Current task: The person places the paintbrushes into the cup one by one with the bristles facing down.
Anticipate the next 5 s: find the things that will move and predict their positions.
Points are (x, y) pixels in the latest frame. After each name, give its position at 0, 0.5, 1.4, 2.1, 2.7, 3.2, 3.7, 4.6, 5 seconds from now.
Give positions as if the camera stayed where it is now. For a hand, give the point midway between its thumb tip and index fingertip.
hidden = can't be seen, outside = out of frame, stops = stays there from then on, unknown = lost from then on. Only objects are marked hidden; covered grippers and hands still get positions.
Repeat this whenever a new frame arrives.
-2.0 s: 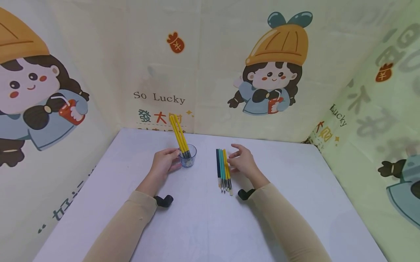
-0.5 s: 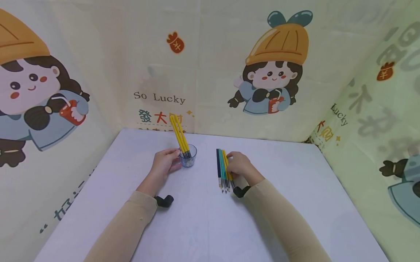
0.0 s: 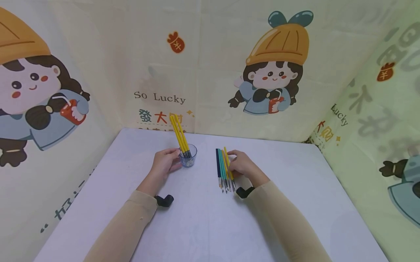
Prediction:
thick yellow paintbrush: (230, 170) (230, 167) (225, 156) (218, 148) (211, 136) (205, 129) (197, 134) (188, 137) (188, 137)
right hand: (228, 163) (230, 159) (226, 147) (222, 135) (215, 123) (210, 118) (200, 121) (192, 132) (197, 136)

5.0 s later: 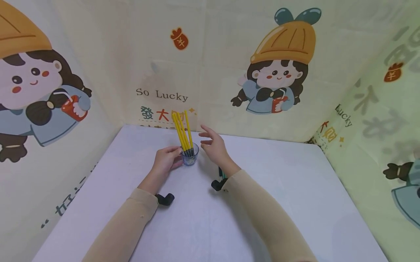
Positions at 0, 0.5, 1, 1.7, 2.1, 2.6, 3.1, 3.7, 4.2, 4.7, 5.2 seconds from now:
right hand: (200, 134) (204, 137) (208, 140) (215, 143) (220, 146) (226, 150) (230, 155) (228, 159) stops

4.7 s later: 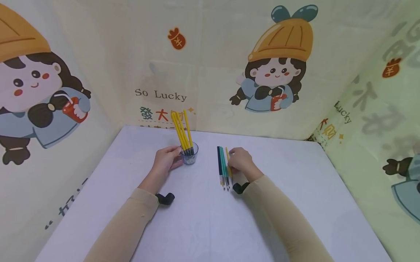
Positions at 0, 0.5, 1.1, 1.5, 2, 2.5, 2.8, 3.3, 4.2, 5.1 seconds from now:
thin yellow paintbrush: (230, 167) (231, 167) (230, 163) (228, 156) (223, 146) (218, 137) (214, 133) (210, 128) (199, 133) (196, 137)
right hand: (230, 160) (229, 159) (228, 154) (227, 147) (224, 136) (220, 128) (216, 123) (213, 120) (200, 126) (200, 135)

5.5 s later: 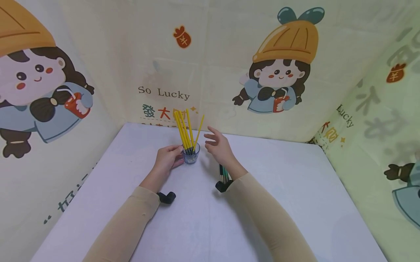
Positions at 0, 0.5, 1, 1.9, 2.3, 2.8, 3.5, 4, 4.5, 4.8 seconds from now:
right hand: (205, 135) (213, 138) (219, 142) (226, 150) (228, 154) (228, 159) stops

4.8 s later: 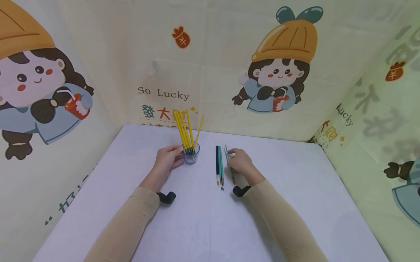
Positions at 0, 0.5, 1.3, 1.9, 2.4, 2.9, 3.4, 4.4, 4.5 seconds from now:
thin teal paintbrush: (230, 165) (232, 164) (232, 156) (228, 151) (224, 145) (218, 136) (213, 131) (202, 137) (202, 137)
right hand: (229, 159) (231, 156) (234, 147) (231, 143) (227, 138) (221, 130) (217, 124) (204, 132) (203, 132)

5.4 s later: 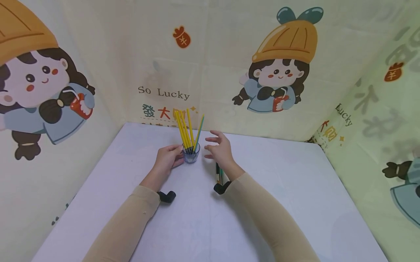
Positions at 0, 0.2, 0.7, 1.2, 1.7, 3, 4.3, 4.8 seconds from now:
right hand: (207, 138) (209, 140) (212, 145) (219, 149) (225, 152) (223, 159) stops

